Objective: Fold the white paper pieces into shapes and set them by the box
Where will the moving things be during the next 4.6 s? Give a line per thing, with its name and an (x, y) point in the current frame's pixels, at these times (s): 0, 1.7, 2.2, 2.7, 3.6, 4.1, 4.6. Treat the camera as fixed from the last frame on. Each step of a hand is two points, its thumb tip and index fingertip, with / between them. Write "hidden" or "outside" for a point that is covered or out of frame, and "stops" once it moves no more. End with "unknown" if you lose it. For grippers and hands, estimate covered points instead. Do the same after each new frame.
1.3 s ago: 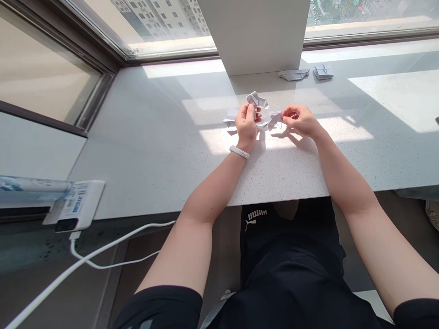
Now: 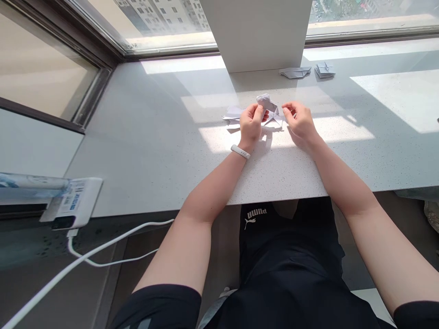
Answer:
folded white paper shape: (267, 104) (274, 108) (275, 107) (272, 105) (303, 93) (303, 84) hidden
left hand: (265, 98)/(265, 110) (273, 103)/(274, 114) (280, 107)/(274, 117) (274, 102)/(270, 118) (278, 114)/(276, 103) (278, 115)/(279, 110) (279, 115)/(280, 112)
right hand: (274, 108)/(277, 109) (274, 107)/(279, 109) (271, 105)/(277, 107) (269, 105)/(275, 105) (302, 88)/(312, 90) (313, 90)/(309, 85) unknown

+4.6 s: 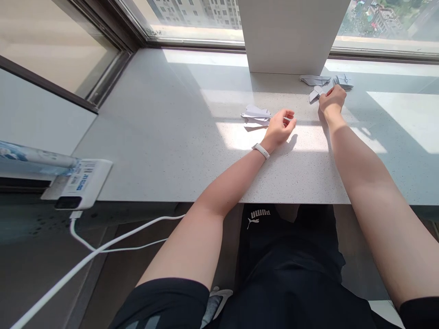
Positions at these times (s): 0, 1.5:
flat white paper piece: (257, 112) (276, 120)
left hand: (293, 120)/(295, 117) (278, 109)/(272, 97)

